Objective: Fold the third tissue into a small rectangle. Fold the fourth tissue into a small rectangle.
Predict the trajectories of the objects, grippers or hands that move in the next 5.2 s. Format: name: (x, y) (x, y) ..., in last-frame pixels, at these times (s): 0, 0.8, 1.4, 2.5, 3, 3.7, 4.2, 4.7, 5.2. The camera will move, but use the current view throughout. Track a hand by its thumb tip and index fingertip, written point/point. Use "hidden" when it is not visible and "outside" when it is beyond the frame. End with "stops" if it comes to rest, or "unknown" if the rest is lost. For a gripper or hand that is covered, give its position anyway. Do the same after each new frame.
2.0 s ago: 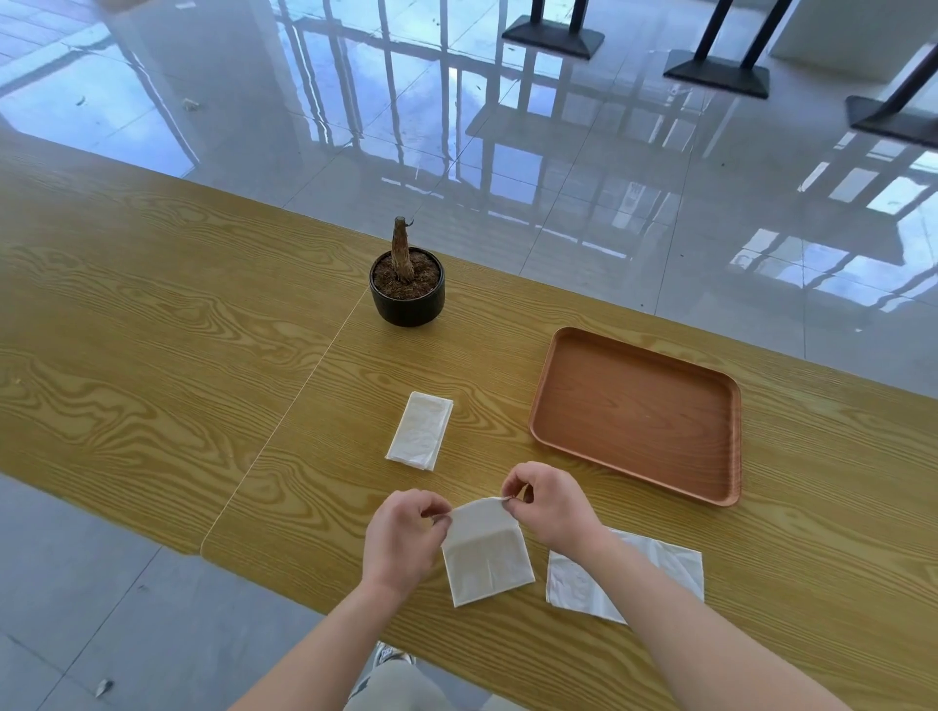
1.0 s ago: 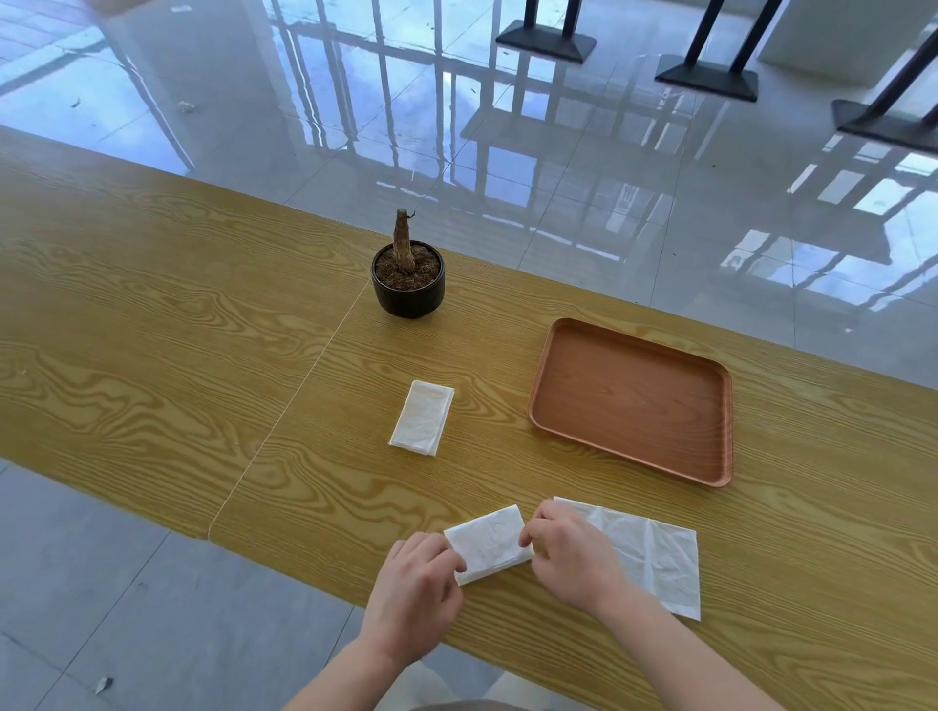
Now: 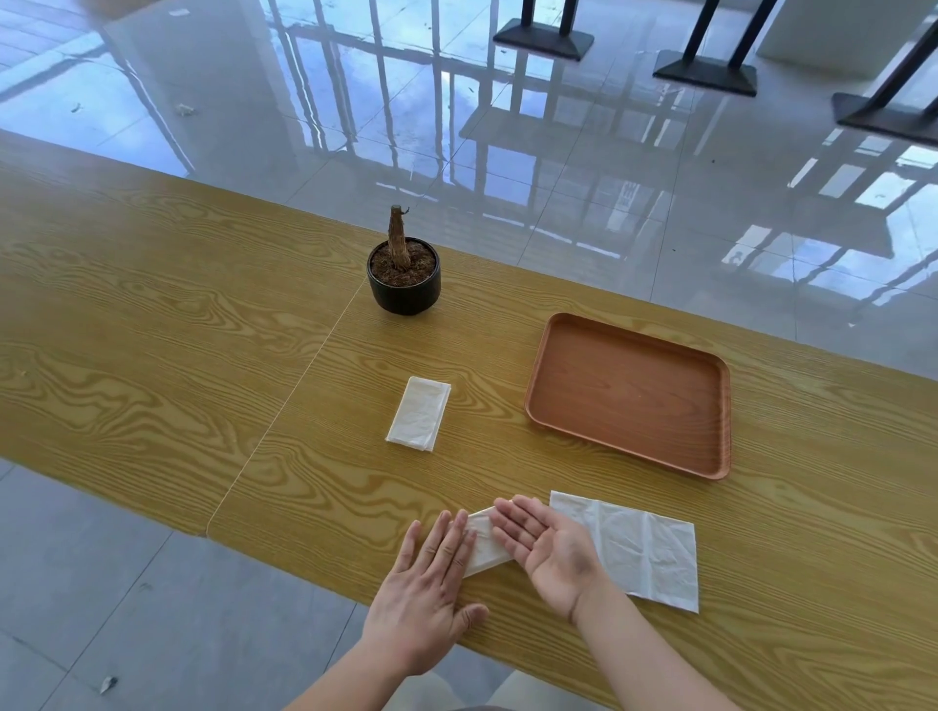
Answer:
white tissue: (484, 542) (493, 538) (488, 540) (444, 446) (420, 404) stops
left hand: (485, 609)/(463, 536) (474, 551)/(471, 525) (461, 541)/(460, 522) (430, 465)/(424, 464) (405, 408)/(400, 410) (398, 415)/(395, 413) (398, 421)/(396, 416) (450, 444)/(455, 439) (563, 573)/(572, 549)
right hand: (529, 504)/(509, 503) (547, 535)/(538, 526) (520, 534)/(516, 527) (453, 474)/(459, 488) (431, 422)/(431, 433) (429, 425)/(433, 435) (435, 428)/(442, 434) (526, 463)/(526, 466) (687, 601)/(683, 581)

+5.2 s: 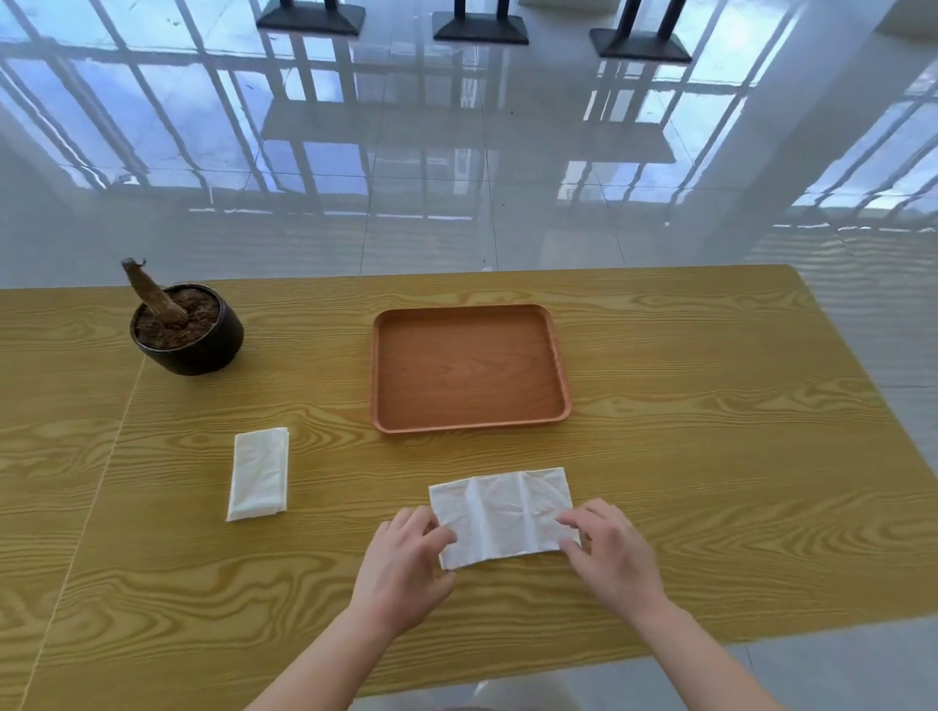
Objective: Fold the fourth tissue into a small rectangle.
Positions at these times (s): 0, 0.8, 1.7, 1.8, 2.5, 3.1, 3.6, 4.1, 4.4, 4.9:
white tissue: (503, 516) (492, 505) (465, 521) (464, 521) (442, 522) (444, 547) (450, 528) stops
left hand: (451, 573)/(455, 544) (449, 528)/(446, 532) (407, 528)/(393, 500) (412, 545)/(400, 514) (406, 539)/(398, 513) (448, 612)/(418, 559) (436, 603)/(437, 574) (425, 589)/(426, 567) (427, 594)/(428, 569) (421, 503)/(407, 477)
right hand: (565, 542)/(558, 525) (526, 541)/(523, 502) (516, 502)/(525, 510) (514, 501)/(524, 511) (476, 501)/(467, 470) (487, 546)/(504, 551) (486, 538)/(507, 541) (478, 480)/(485, 476) (475, 482)/(482, 487) (475, 503)/(469, 476)

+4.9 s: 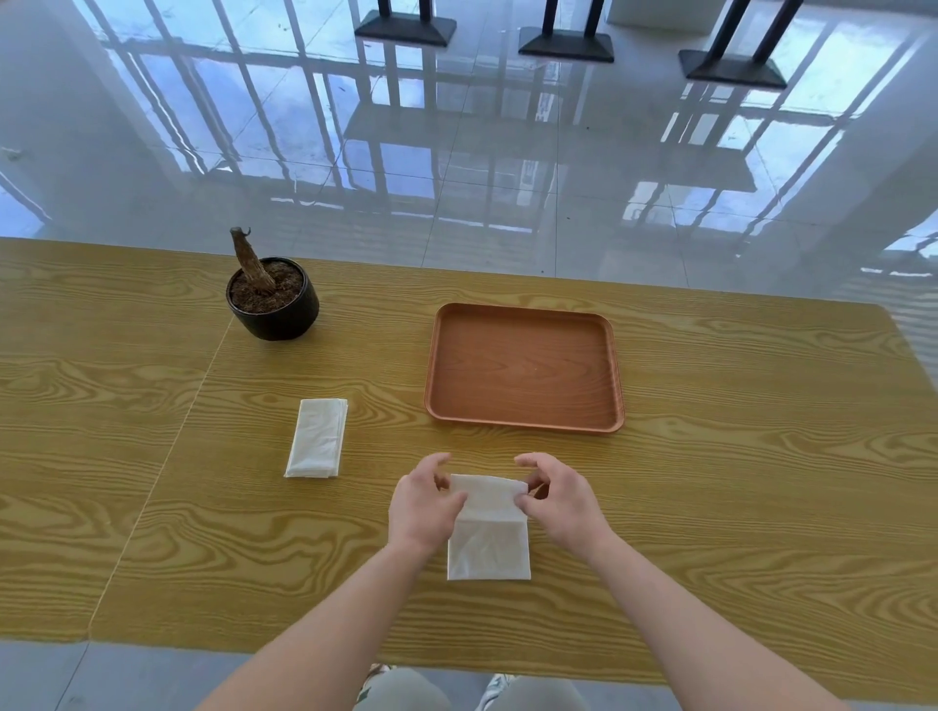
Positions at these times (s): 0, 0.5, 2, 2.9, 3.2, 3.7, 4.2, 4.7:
white tissue: (488, 526) (490, 551) (497, 551) (484, 533) (465, 507) (392, 474) (325, 438) (311, 432)
left hand: (464, 490)/(453, 463) (458, 536)/(461, 533) (477, 554)/(475, 539) (462, 531)/(461, 536) (443, 523)/(441, 524) (378, 505)/(372, 500) (301, 459)/(297, 458) (289, 446)/(292, 444)
right hand: (517, 499)/(514, 472) (517, 528)/(510, 529) (518, 532)/(518, 524) (514, 501)/(516, 480) (471, 533)/(479, 546) (401, 506)/(414, 515) (333, 472)/(341, 474) (320, 456)/(328, 453)

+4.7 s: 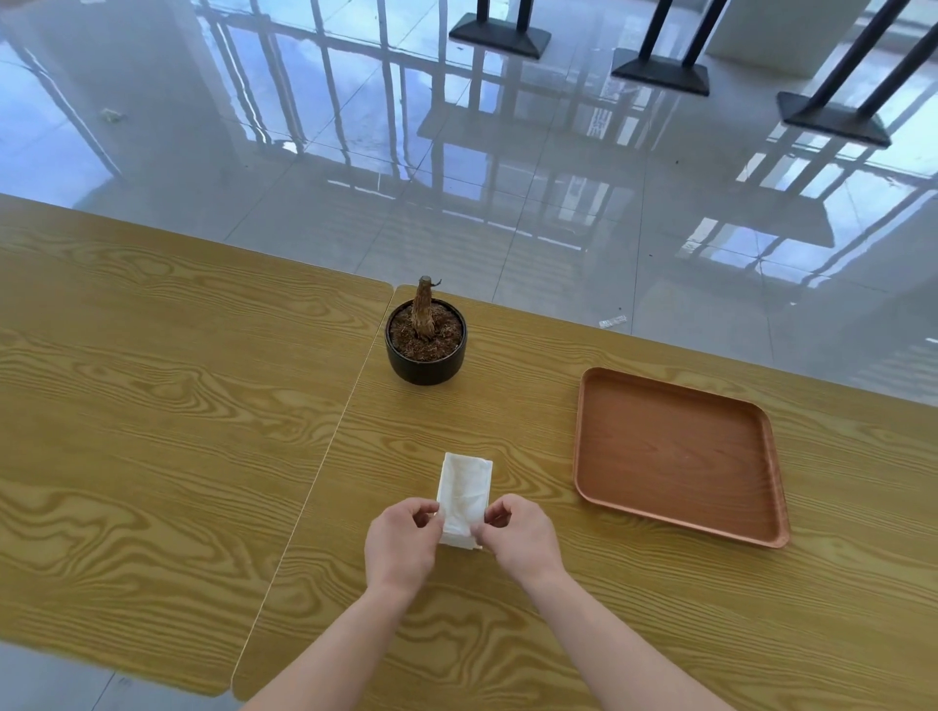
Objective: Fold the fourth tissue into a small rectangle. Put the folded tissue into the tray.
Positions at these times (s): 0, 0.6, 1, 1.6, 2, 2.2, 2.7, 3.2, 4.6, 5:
stack of folded white tissues: (460, 510) (461, 502) (453, 502) (449, 504) (449, 490) (449, 489) (447, 491) (453, 484) (624, 432) (625, 435)
left hand: (440, 511)/(440, 507) (432, 520)/(416, 511) (430, 532)/(409, 531) (439, 528)/(432, 534) (444, 505)/(415, 499) (438, 500)/(411, 497) (437, 506)/(432, 510) (433, 499)/(434, 492) (607, 430)/(601, 422) (605, 463)/(606, 447)
right hand: (473, 528)/(482, 526) (479, 526)/(487, 542) (463, 533)/(473, 553) (481, 473)/(489, 479) (483, 477)/(495, 485) (483, 477)/(494, 488) (483, 477)/(494, 488) (485, 485)/(496, 493) (656, 440)/(668, 449) (657, 463)/(668, 444)

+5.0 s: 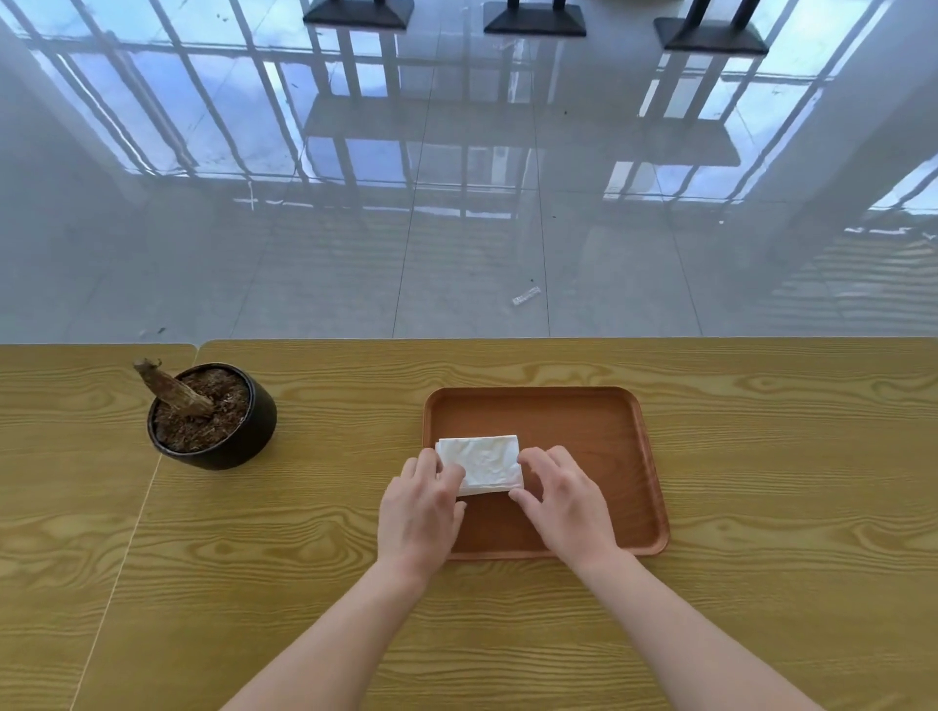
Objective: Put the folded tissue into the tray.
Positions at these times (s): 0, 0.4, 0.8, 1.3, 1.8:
stack of folded white tissues: (479, 463) (477, 446) (474, 420) stops
left hand: (455, 507)/(451, 488) (437, 483)/(440, 487) (437, 454)/(438, 461) (438, 445)/(439, 455) (442, 452)/(436, 456)
right hand: (513, 491)/(521, 465) (512, 466)/(511, 461) (508, 441)/(507, 439) (506, 429)/(506, 432) (512, 430)/(508, 422)

